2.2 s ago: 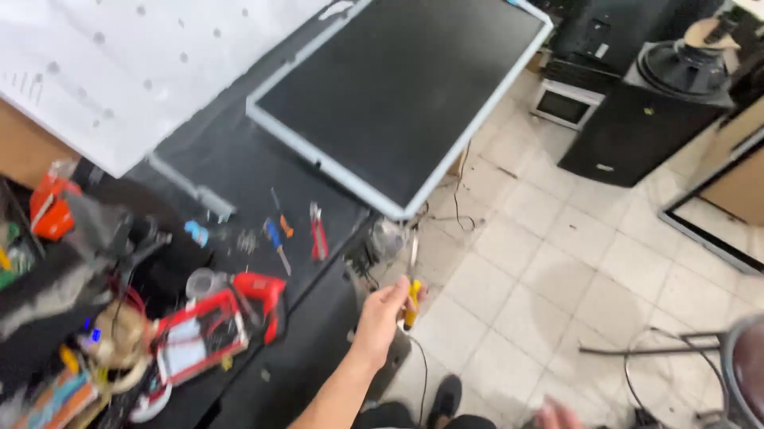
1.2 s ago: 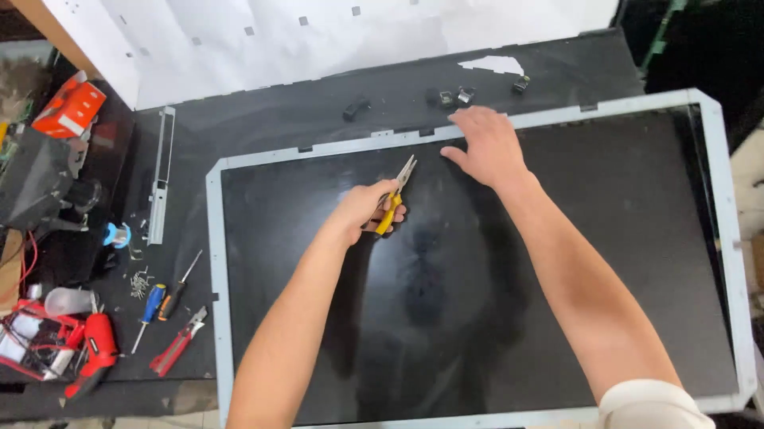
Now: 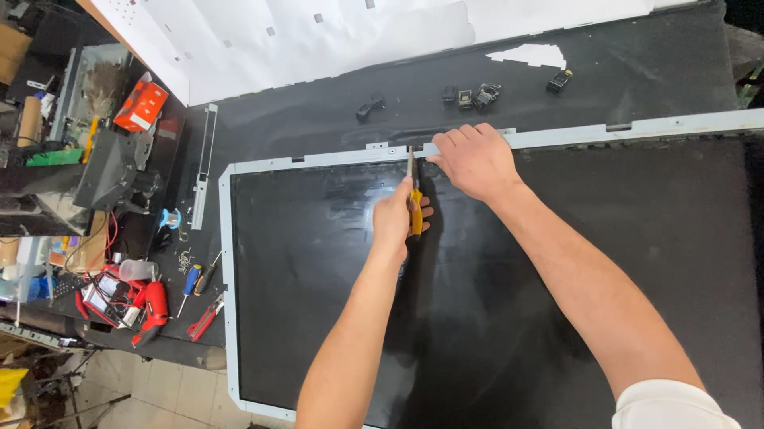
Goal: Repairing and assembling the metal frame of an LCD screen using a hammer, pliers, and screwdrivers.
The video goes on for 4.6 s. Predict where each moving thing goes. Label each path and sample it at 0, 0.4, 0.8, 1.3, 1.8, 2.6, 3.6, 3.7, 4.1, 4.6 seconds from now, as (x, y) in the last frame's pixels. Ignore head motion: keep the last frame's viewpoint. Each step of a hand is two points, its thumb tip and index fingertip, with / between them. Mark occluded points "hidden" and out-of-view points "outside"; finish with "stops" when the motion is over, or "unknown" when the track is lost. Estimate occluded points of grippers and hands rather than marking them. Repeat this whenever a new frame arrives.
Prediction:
yellow-handled needle-nose pliers: (413, 193) (415, 192) (413, 184) (421, 188) (421, 192) (376, 174) stops
left hand: (411, 179)/(417, 205) (413, 179)/(418, 206) (413, 178)/(424, 204) (422, 178)/(430, 207) (417, 180)/(430, 206) (385, 168)/(364, 188) (385, 174)/(367, 192) stops

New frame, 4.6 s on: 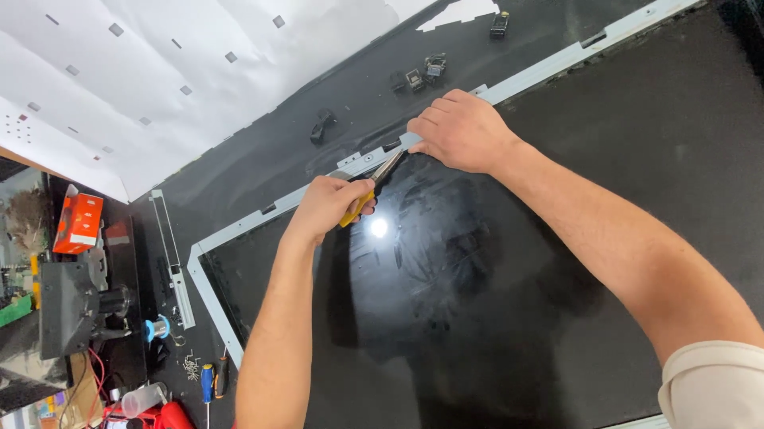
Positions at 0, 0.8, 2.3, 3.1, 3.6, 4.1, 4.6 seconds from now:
yellow-handled needle-nose pliers: (368, 191) (368, 188) (371, 184) (373, 189) (392, 195) (398, 198) (403, 199)
left hand: (377, 184)/(362, 214) (376, 183)/(372, 207) (374, 186)/(374, 203) (384, 187)/(376, 206) (401, 193)/(402, 204) (407, 194)/(414, 208) (416, 188)/(424, 213)

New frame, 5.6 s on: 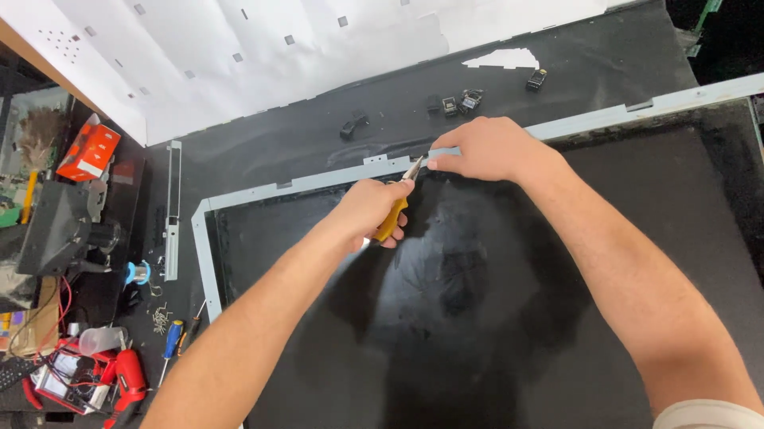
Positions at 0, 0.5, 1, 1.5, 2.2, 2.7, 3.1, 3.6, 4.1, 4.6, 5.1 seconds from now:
yellow-handled needle-nose pliers: (399, 200) (379, 212) (379, 183) (410, 225) (412, 205) (428, 203) (422, 201) (425, 202) (419, 191) (428, 197) (421, 196)
left hand: (411, 183)/(401, 205) (397, 219)/(370, 230) (375, 195)/(360, 209) (406, 229)/(406, 236) (427, 212)/(429, 223) (443, 206)/(444, 215) (439, 208)/(440, 220) (442, 208)/(441, 220) (437, 194)/(435, 205) (444, 202)/(440, 207) (436, 200)/(436, 206)
right hand: (435, 161)/(435, 152) (436, 168)/(452, 154) (434, 169)/(453, 155) (442, 171)/(454, 152) (443, 171)/(452, 147) (443, 170)/(449, 146) (443, 170)/(449, 149) (440, 171)/(449, 150) (439, 172)/(450, 152) (436, 171)/(454, 157) (431, 171)/(455, 160)

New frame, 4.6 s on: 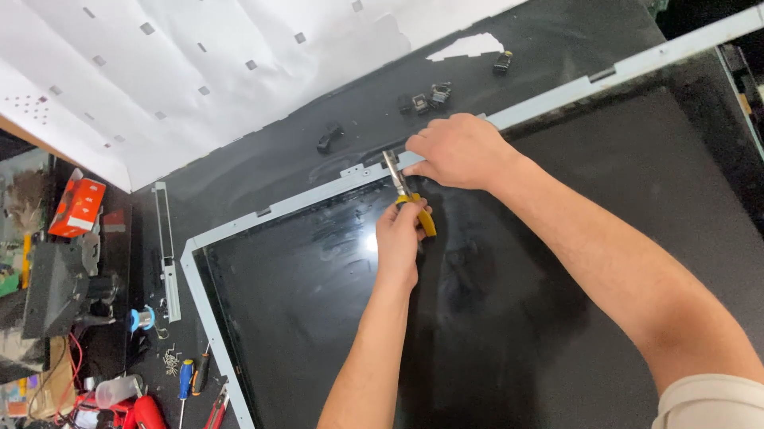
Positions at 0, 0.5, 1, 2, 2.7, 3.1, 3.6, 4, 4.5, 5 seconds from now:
left hand: (423, 200)/(421, 205) (414, 199)/(416, 205) (423, 197)/(409, 196) (439, 181)/(436, 188) (426, 189)/(420, 182) (416, 182)/(409, 189) (417, 185)/(419, 192) (421, 189)/(422, 190) (409, 189)/(401, 191) (410, 193)/(408, 193)
right hand: (411, 170)/(428, 152) (407, 170)/(429, 156) (412, 169)/(427, 154) (423, 164)/(428, 151) (422, 165)/(427, 151) (413, 154)/(424, 144) (414, 151)/(420, 145) (417, 161)/(420, 143) (422, 160)/(420, 144) (424, 160)/(420, 141)

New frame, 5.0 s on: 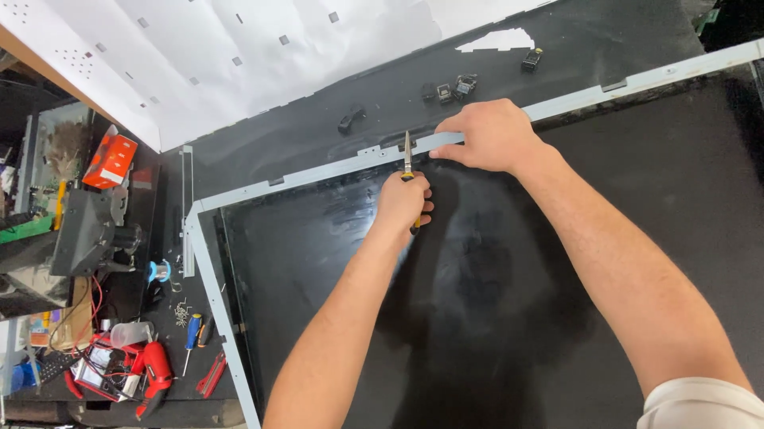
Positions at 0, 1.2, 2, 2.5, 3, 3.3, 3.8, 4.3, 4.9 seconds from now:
yellow-handled needle-nose pliers: (408, 178) (398, 222) (217, 404) outside outside outside outside outside outside
rectangular grey metal LCD frame: (424, 145) (419, 147) outside outside outside outside outside outside outside
left hand: (421, 181)/(420, 181) (400, 234)/(392, 226) (238, 393)/(229, 387) unknown
right hand: (439, 149)/(438, 131) (422, 156)/(431, 131) outside/(459, 404) outside outside outside outside outside outside

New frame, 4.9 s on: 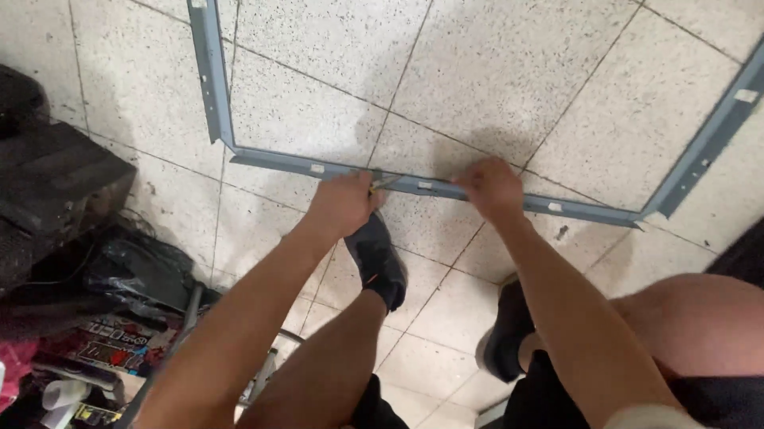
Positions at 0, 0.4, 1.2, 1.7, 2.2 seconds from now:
yellow-handled needle-nose pliers: (372, 187) (396, 190) (400, 200) (401, 203) (335, 142)
left hand: (382, 191)/(365, 184) (398, 200)/(401, 185) (405, 206)/(398, 204) (401, 214)/(388, 211) (342, 158)/(325, 149)
right hand: (449, 188)/(459, 183) (417, 192)/(411, 211) (408, 180)/(397, 188) (404, 188)/(391, 195) (398, 199)/(387, 204)

